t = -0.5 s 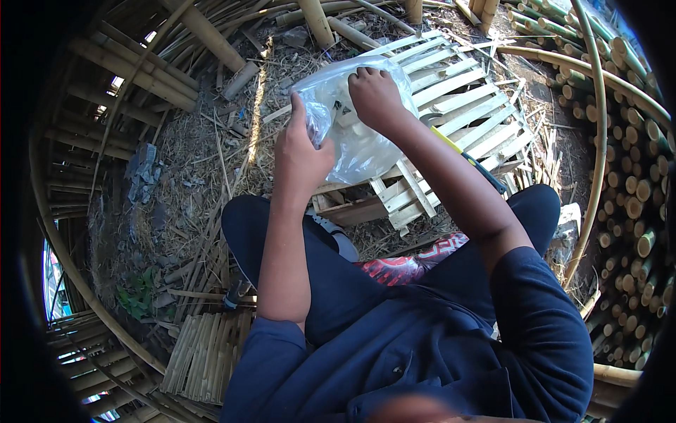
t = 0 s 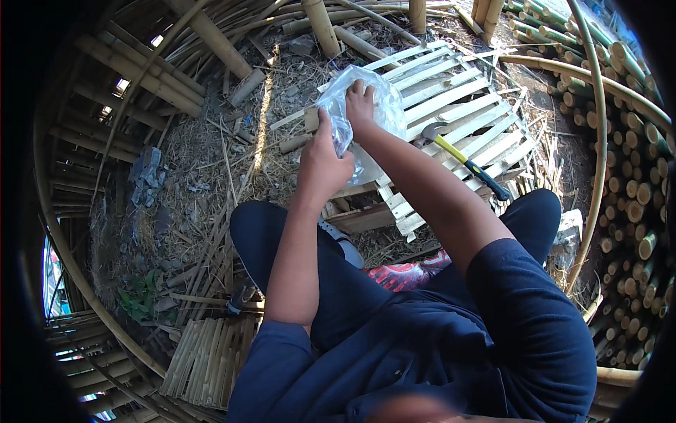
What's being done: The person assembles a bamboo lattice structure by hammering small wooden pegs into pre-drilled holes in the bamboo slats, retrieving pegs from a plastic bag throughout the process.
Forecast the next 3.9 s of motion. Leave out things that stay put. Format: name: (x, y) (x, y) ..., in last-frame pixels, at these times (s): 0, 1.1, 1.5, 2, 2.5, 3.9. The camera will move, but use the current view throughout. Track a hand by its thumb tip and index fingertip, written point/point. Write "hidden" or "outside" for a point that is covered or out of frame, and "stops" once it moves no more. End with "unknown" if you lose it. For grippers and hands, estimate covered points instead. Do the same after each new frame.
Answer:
clear plastic bag: (368, 127) (362, 137) (362, 136) (337, 132) (270, 147) (288, 178)
left hand: (345, 152)/(318, 110) (331, 144)/(302, 109) (335, 144)/(303, 110) (313, 129)/(285, 105) (239, 129)/(225, 124) (346, 127)/(344, 137)
right hand: (346, 110)/(349, 98) (352, 109)/(357, 106) (359, 105)/(359, 104) (344, 123)/(345, 119) (422, 120)/(421, 118) (509, 157)/(503, 162)

